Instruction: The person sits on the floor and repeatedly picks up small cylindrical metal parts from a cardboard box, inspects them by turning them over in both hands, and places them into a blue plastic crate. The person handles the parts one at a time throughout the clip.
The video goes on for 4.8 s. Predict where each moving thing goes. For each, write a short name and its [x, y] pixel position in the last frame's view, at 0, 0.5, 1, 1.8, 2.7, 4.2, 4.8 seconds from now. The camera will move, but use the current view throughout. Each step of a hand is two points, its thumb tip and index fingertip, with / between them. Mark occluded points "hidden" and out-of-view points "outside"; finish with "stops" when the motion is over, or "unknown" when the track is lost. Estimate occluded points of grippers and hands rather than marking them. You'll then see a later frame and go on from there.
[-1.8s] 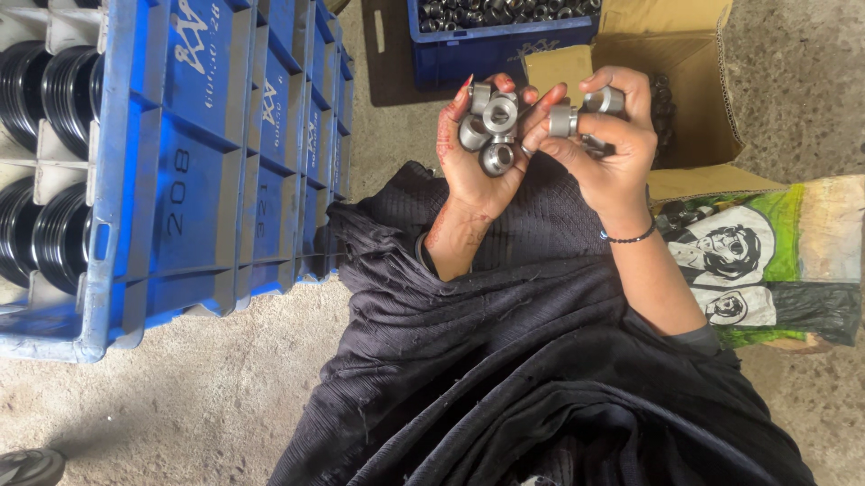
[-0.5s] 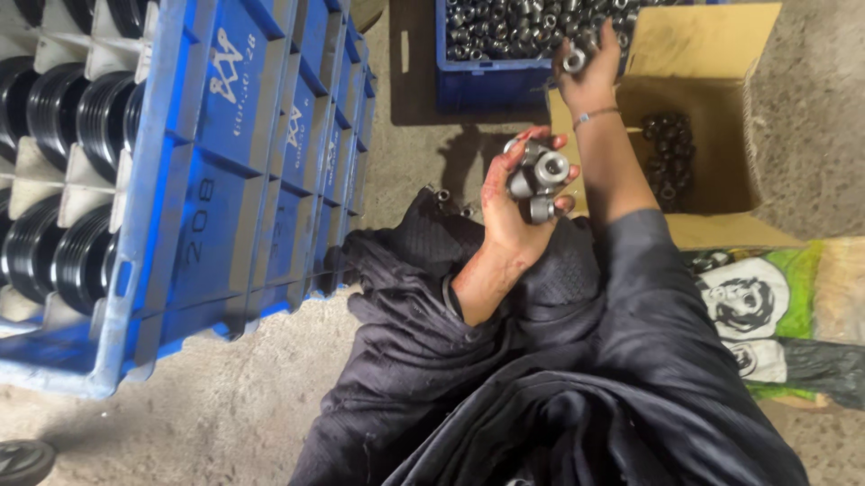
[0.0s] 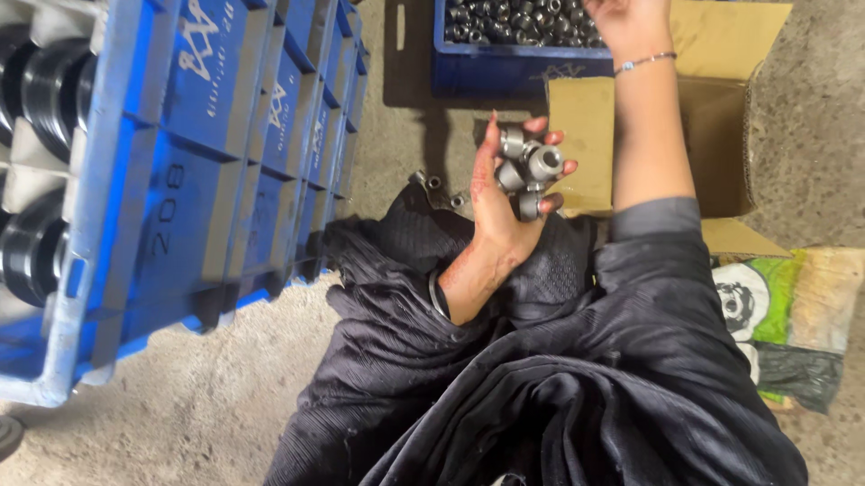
handful of cylindrical metal parts: [528, 169] [538, 195] [529, 204] [532, 208] [536, 214] [521, 197] [511, 194]
cylindrical metal part: [512, 142] [530, 163] [542, 157] [552, 154] [556, 164] [578, 187] [593, 197]
left hand: [489, 129]/[538, 126] [493, 143]/[554, 118] [515, 149]/[541, 128] [521, 157]/[543, 141] [527, 163]/[551, 141] [493, 146]/[524, 156] [481, 143]/[517, 154]
right hand: outside [535, 189]/[558, 160] [526, 186]/[550, 174] [537, 185]/[554, 172] [539, 195]/[560, 184] [589, 171]/[613, 164] [518, 209]/[538, 195]

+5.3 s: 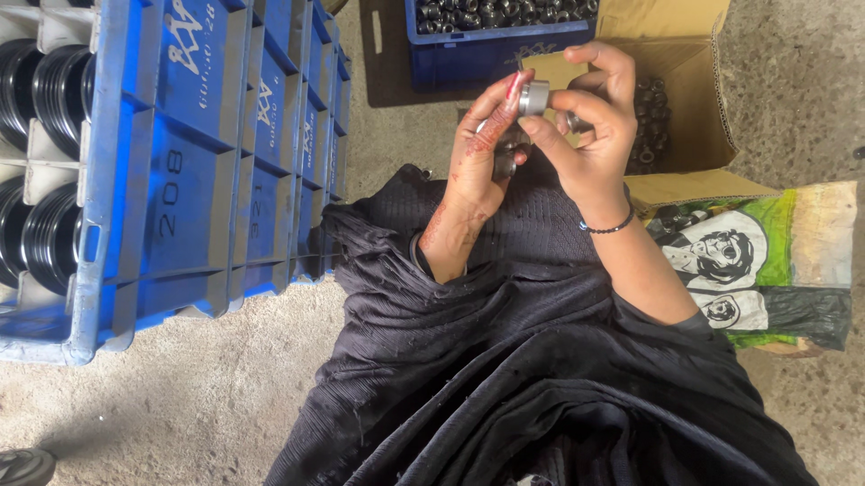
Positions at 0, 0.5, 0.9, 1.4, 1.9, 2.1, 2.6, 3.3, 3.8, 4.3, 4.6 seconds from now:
cylindrical metal part: [577, 121] [574, 124] [575, 123] [576, 124] [576, 126] [574, 125] [587, 127] [559, 122] [574, 124] stops
cylindrical metal part: [534, 99] [533, 106] [535, 105] [535, 104] [537, 104] [540, 106] [579, 95] [581, 92] [583, 90] stops
cylindrical metal part: hidden hidden hidden hidden hidden hidden [512, 109] [523, 104] [536, 88] [534, 96] [538, 96]
left hand: [510, 99]/[526, 76] [507, 103]/[527, 86] [510, 104]/[530, 84] [510, 106]/[531, 85] [509, 104]/[530, 84] [512, 100]/[532, 84] [488, 90]/[518, 67] [496, 92]/[523, 65] [504, 95]/[524, 85] [510, 99]/[524, 80] [513, 100]/[531, 78]
right hand: [524, 120]/[539, 109] [518, 127]/[538, 115] [520, 129]/[542, 115] [520, 128]/[541, 115] [519, 126]/[538, 117] [524, 127]/[541, 116] [605, 66]/[589, 72] [512, 117]/[515, 105] [521, 115]/[532, 104] [519, 121]/[533, 109] [518, 122]/[535, 109]

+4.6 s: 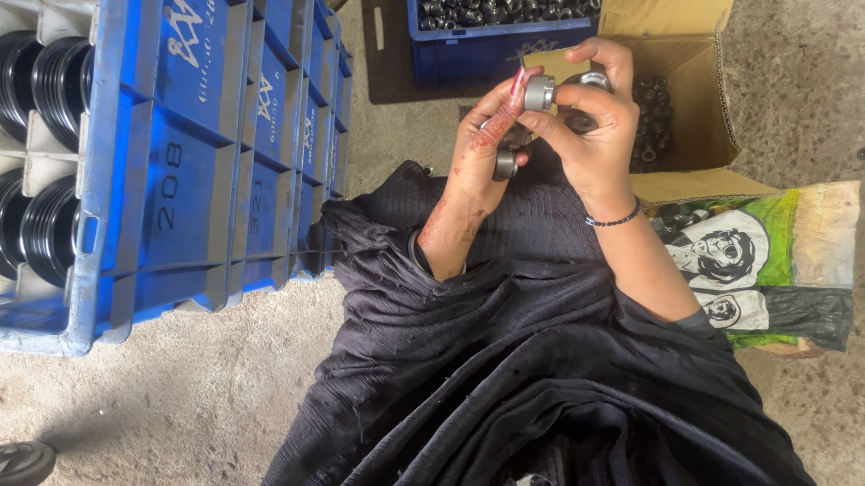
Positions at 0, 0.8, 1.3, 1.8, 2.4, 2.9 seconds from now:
handful of cylindrical metal parts: [508, 151] [507, 153] [508, 154] [507, 153] [507, 151] [495, 131]
cylindrical metal part: [591, 84] [589, 84] [586, 84] [586, 83] [585, 84] [572, 109]
cylindrical metal part: [539, 92] [540, 94] [540, 93] [542, 94] [543, 94] [580, 79]
left hand: [515, 95]/[533, 73] [515, 96]/[532, 76] [514, 94]/[532, 75] [516, 96]/[533, 73] [513, 93]/[529, 73] [469, 99]/[487, 95]
right hand: [519, 118]/[536, 105] [519, 119]/[536, 107] [518, 119]/[534, 109] [521, 121]/[537, 110] [525, 119]/[535, 105] [606, 73]/[580, 66]

